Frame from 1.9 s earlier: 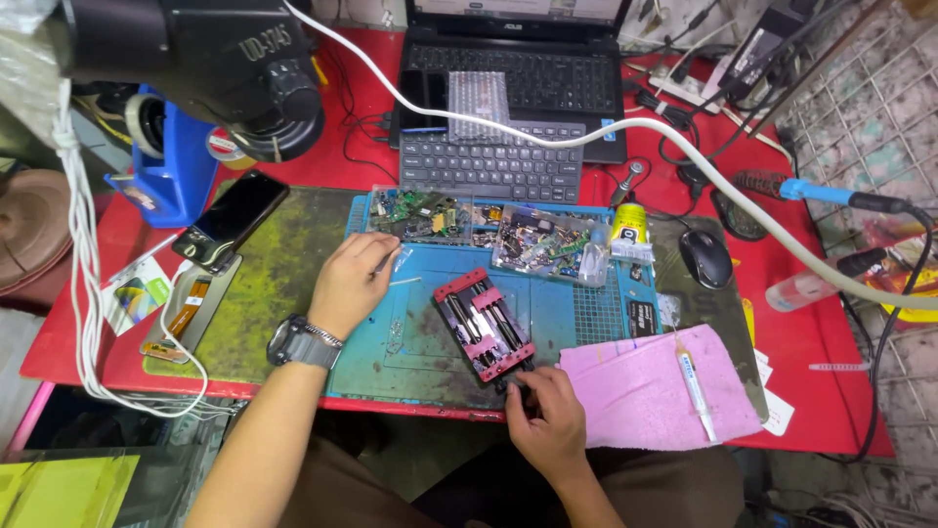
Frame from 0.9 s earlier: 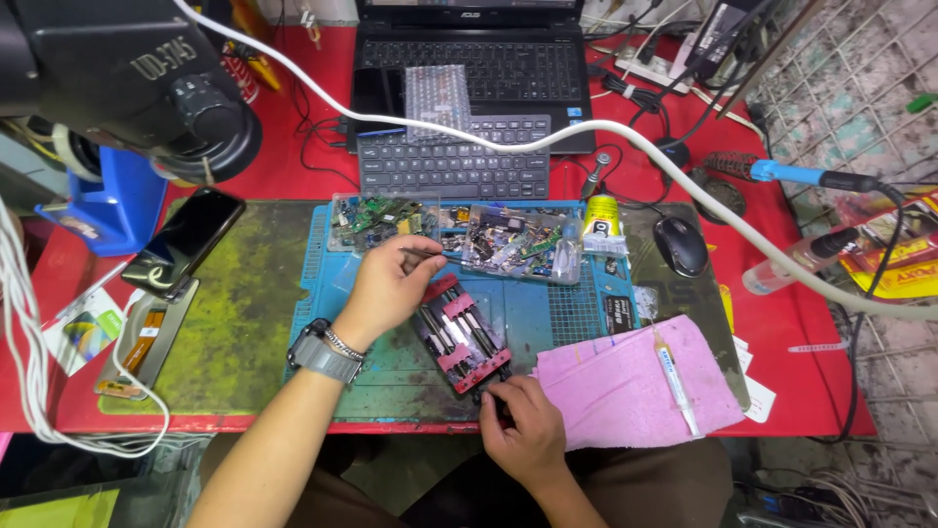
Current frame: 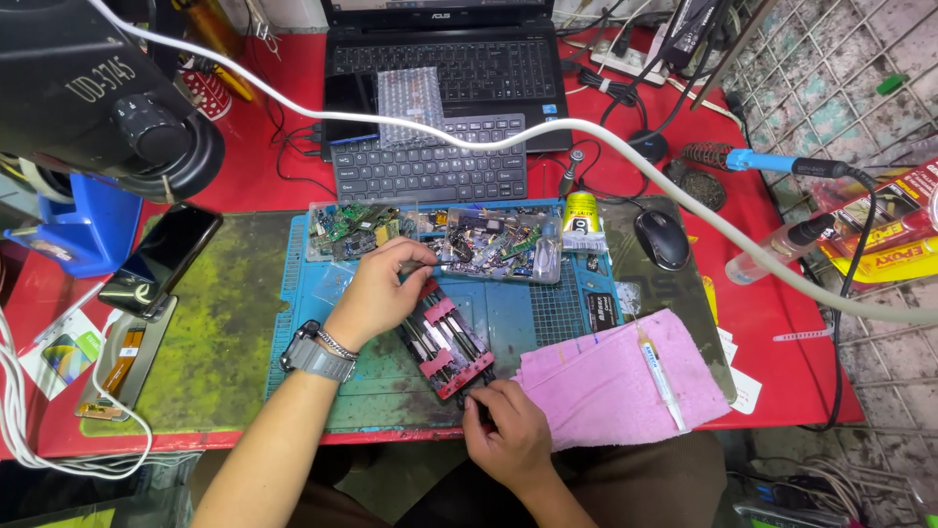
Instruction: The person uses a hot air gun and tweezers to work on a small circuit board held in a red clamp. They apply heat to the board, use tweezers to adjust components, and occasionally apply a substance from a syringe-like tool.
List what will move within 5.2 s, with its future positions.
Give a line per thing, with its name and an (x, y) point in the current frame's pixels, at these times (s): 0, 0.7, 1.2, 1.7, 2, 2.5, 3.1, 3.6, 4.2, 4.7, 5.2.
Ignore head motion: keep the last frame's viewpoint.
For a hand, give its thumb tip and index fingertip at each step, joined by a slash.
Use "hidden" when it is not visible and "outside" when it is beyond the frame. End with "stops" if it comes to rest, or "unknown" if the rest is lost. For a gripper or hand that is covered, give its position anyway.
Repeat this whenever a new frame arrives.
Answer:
metal tweezers: (425, 265) (420, 271) (393, 257) (361, 369) (365, 395) (369, 390) (369, 384) stops
small circuit board: hidden hidden (444, 257) (430, 367) (432, 386) stops
left hand: (428, 268)/(435, 263) (425, 272)/(433, 266) (405, 260)/(403, 254) (364, 365)/(351, 359) (365, 390)/(355, 387) (368, 385)/(358, 380) (369, 377)/(357, 373) stops
right hand: (470, 400)/(470, 394) (470, 400)/(471, 395) (471, 399)/(471, 393) (472, 399)/(475, 392) (468, 394)/(470, 388) (455, 413)/(455, 408) (459, 403)/(455, 397) (458, 405)/(456, 398) (459, 403)/(458, 397) (467, 398)/(466, 389) (465, 401)/(471, 387)

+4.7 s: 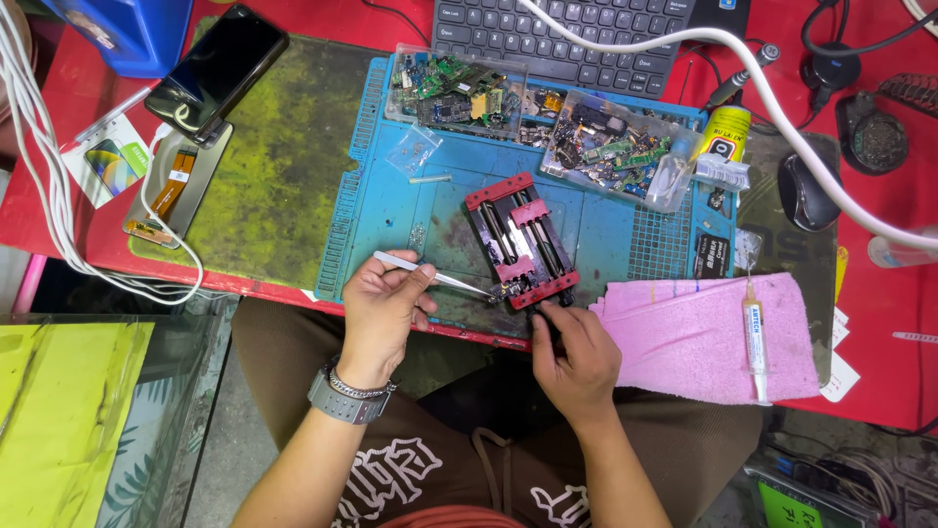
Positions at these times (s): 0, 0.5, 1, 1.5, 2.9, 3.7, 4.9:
right hand: (538, 316)/(541, 306) (534, 318)/(546, 305) (530, 315)/(538, 313) (524, 325)/(527, 321) (532, 317)/(543, 315) (529, 319)/(526, 321) (534, 316)/(541, 316)

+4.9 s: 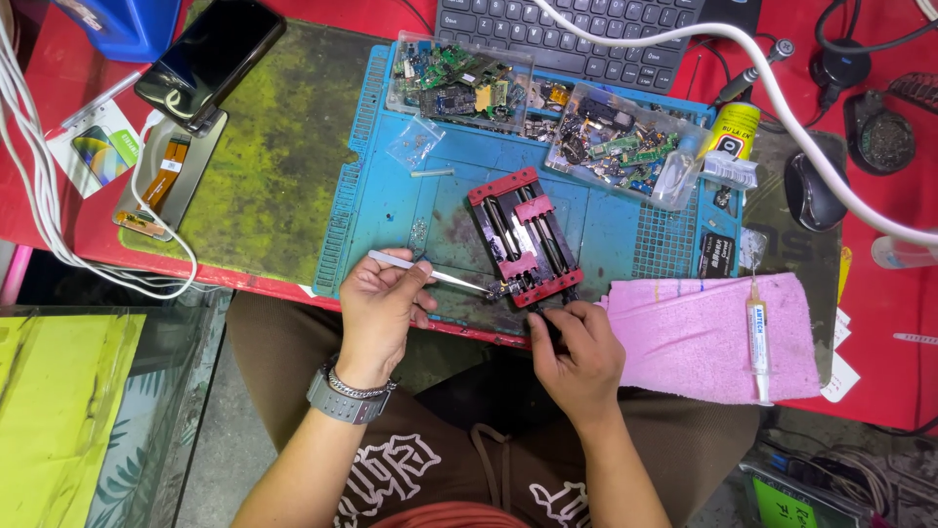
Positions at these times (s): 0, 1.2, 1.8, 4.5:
left hand: (426, 262)/(411, 256) (427, 262)/(413, 256) (426, 261)/(410, 256) (407, 274)/(403, 260)

